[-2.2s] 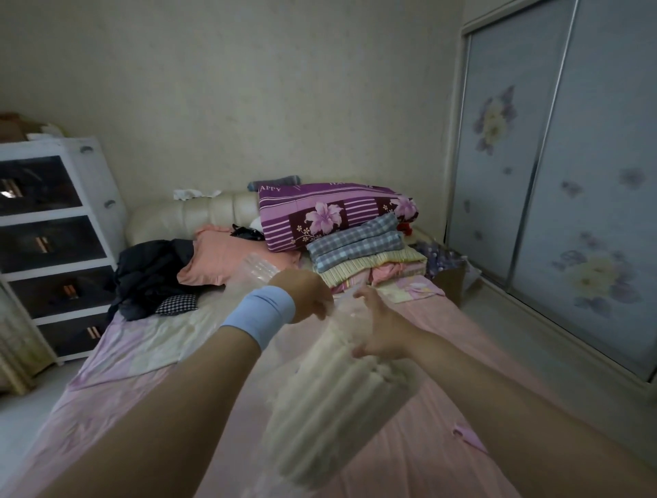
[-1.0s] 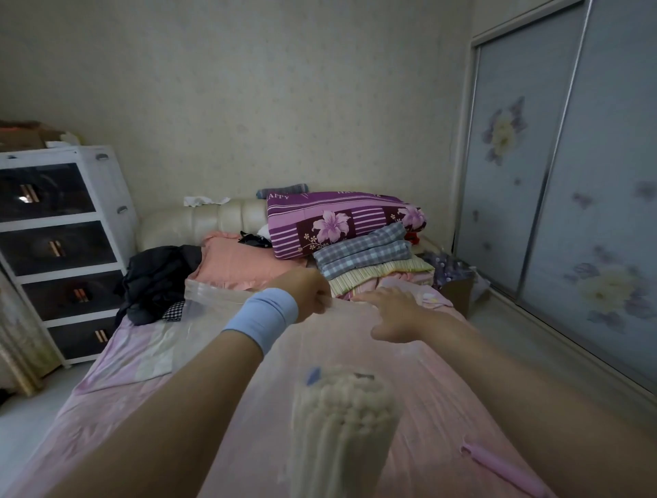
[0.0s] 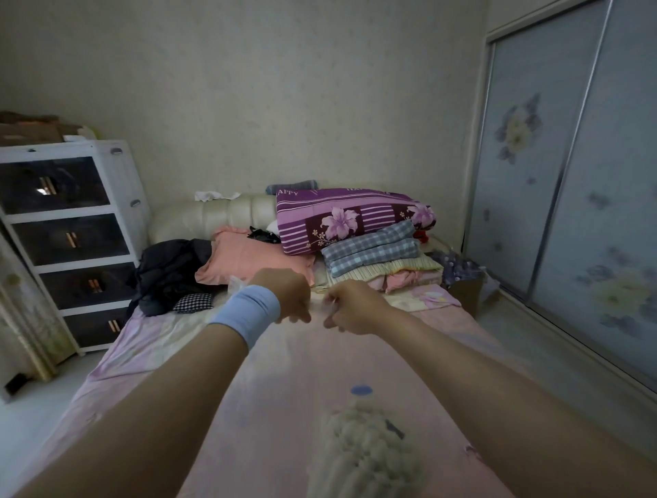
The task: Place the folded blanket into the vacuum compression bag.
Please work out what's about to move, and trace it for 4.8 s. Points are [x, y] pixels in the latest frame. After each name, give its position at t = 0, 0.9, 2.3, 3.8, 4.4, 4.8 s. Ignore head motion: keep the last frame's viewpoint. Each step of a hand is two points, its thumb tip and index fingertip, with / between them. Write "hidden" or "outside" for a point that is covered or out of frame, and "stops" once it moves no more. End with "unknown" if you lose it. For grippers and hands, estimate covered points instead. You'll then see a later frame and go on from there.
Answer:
cream ribbed folded blanket: [364, 457] [325, 446] [312, 457] outside outside [367, 471]
clear vacuum compression bag: [339, 400] [323, 375] [345, 404] outside outside outside
blue valve cap: [361, 390] [347, 390] [376, 400] outside outside outside
left hand: [309, 317]/[297, 314] [302, 308]/[298, 299] [271, 355]/[282, 355] outside outside/[275, 461] [353, 465]/[333, 440]
right hand: [326, 326]/[324, 309] [342, 292]/[341, 287] [355, 327]/[351, 327] [340, 497]/[332, 489] [318, 481]/[330, 468] [390, 463]/[407, 445]

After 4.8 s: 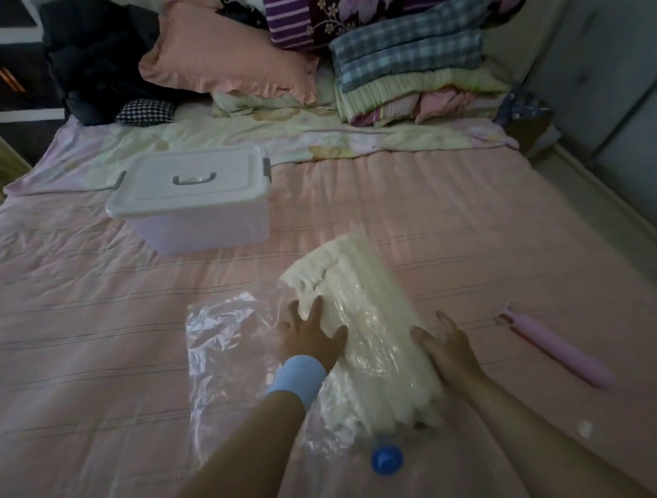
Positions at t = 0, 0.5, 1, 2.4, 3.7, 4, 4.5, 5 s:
cream ribbed folded blanket: [364, 334] [377, 298] [374, 271] [383, 287] stops
clear vacuum compression bag: [323, 395] [336, 344] [327, 326] [361, 407] [345, 464] [361, 475] [343, 481] [332, 477]
blue valve cap: [386, 459] [365, 388] [362, 328] [368, 351] stops
left hand: [344, 328]/[318, 294] [380, 292]/[356, 249] [371, 251]/[345, 224] [490, 425]/[477, 390] [293, 430]/[300, 436] [247, 452]/[255, 456] [183, 485]/[188, 471] outside
right hand: [404, 333]/[428, 309] [383, 348]/[401, 299] [376, 301]/[395, 260] [559, 436]/[554, 404] [337, 451]/[335, 416] [313, 471]/[310, 430] outside/[209, 486] outside

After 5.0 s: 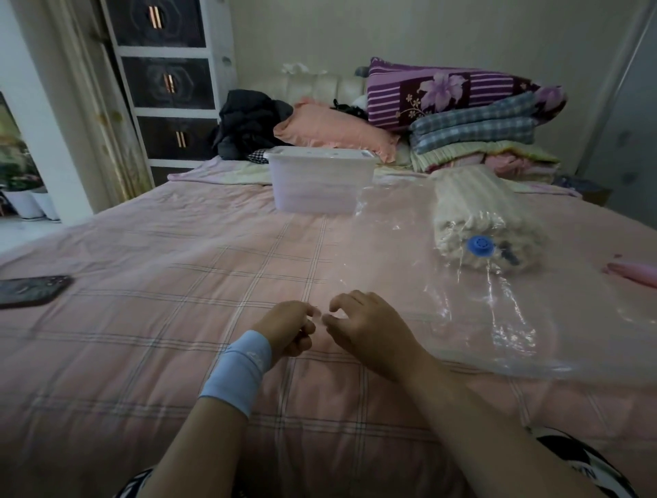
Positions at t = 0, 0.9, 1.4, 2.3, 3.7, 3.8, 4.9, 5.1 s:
small white sealing clip: hidden [309, 311] [317, 308] [326, 314] hidden hidden hidden hidden
left hand: [306, 310]/[318, 317] [315, 311]/[327, 305] [318, 310]/[324, 313] [327, 318]/[336, 323] [328, 323]/[331, 328] [327, 325]/[330, 333] [335, 319]/[335, 330] [331, 317]/[334, 326]
right hand: [331, 321]/[333, 321] [333, 306]/[327, 317] [336, 306]/[326, 311] [329, 315]/[328, 326] [331, 321]/[330, 337] [332, 323]/[328, 336] [361, 324]/[361, 331] [375, 320]/[373, 324]

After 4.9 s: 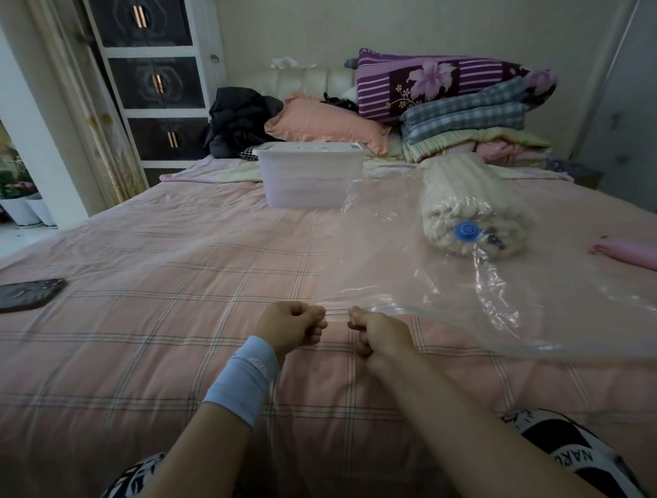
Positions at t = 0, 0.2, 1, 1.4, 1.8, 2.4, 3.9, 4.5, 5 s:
clear vacuum compression bag: [467, 269] [468, 268] [465, 266] [463, 265] [461, 265] [458, 257] [457, 249] [458, 250] [450, 246]
left hand: [322, 309]/[323, 320] [318, 307]/[321, 316] [340, 301]/[339, 305] [386, 302]/[390, 311] [393, 300]/[393, 306] [444, 297]/[448, 307] [465, 294]/[468, 303] [534, 304]/[531, 315] [501, 300]/[504, 305]
right hand: [348, 313]/[349, 320] [362, 309]/[361, 313] [395, 312]/[397, 313] [402, 308]/[400, 313] [423, 309]/[425, 310] [451, 304]/[451, 308] [527, 307]/[528, 311] [530, 306]/[531, 311] [561, 309]/[563, 315]

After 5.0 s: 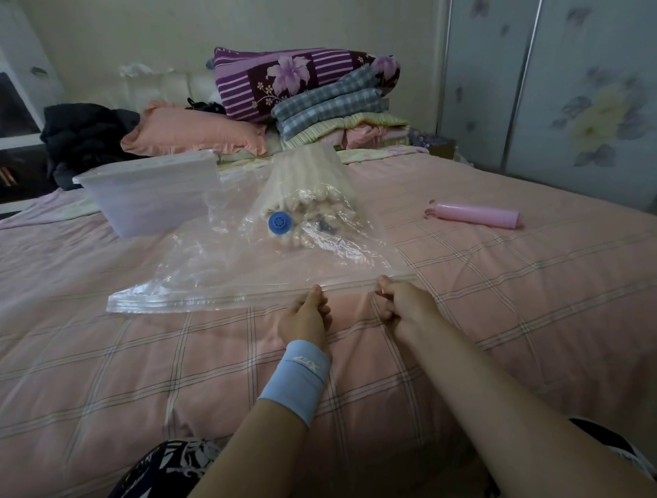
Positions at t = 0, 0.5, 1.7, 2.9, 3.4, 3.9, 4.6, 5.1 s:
clear vacuum compression bag: [272, 246] [269, 246] [252, 272] [252, 272] [268, 282] [264, 284] [266, 278] [267, 275]
left hand: [320, 290]/[323, 294] [371, 284]/[375, 289] [354, 261]/[364, 255] [295, 321]/[266, 271] [297, 262]/[279, 220] [270, 228]/[259, 228] [276, 220]/[282, 226] [274, 217]/[279, 223]
right hand: [376, 283]/[377, 288] [376, 284]/[375, 288] [431, 247]/[429, 251] [339, 274]/[342, 243] [311, 271]/[302, 226] [283, 231]/[292, 220] [282, 222]/[293, 218] [286, 223]/[289, 214]

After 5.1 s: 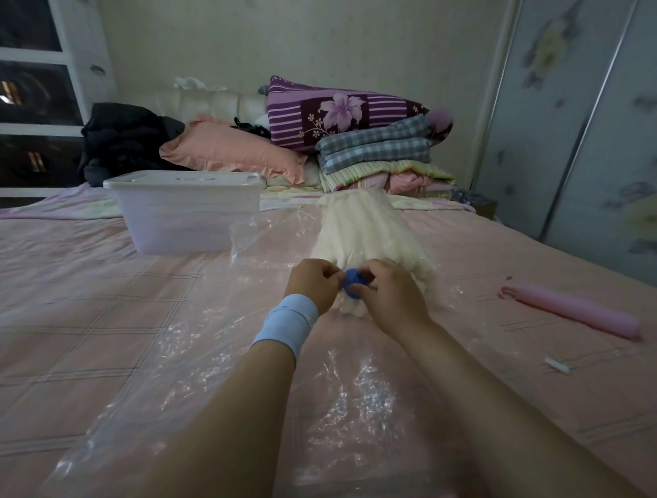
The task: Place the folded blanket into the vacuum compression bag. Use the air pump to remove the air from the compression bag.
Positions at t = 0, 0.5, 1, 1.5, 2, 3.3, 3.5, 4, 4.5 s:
clear vacuum compression bag: [318, 349] [315, 348] [313, 349] [313, 351] [313, 353] [312, 322] stops
blue valve cap: [354, 280] [356, 279] [355, 285] [356, 282] [377, 289] [532, 304] [533, 327] [528, 338] [528, 338]
pink hand air pump: [573, 309] [573, 309] [573, 309] [573, 309] [573, 309] [573, 309] [573, 309] [563, 307] [548, 285]
left hand: [338, 275]/[345, 283] [339, 275]/[344, 282] [338, 277]/[343, 284] [337, 278]/[343, 285] [368, 311]/[346, 258] [526, 306]/[520, 300] [533, 328]/[527, 325] [561, 305]/[551, 279] [535, 292]/[560, 248]
right hand: [352, 285]/[356, 274] [346, 283]/[360, 270] [358, 292]/[350, 274] [345, 289]/[354, 269] [369, 291]/[371, 280] [531, 311]/[534, 293] [533, 332]/[533, 314] [589, 326]/[592, 285] [565, 294]/[571, 264]

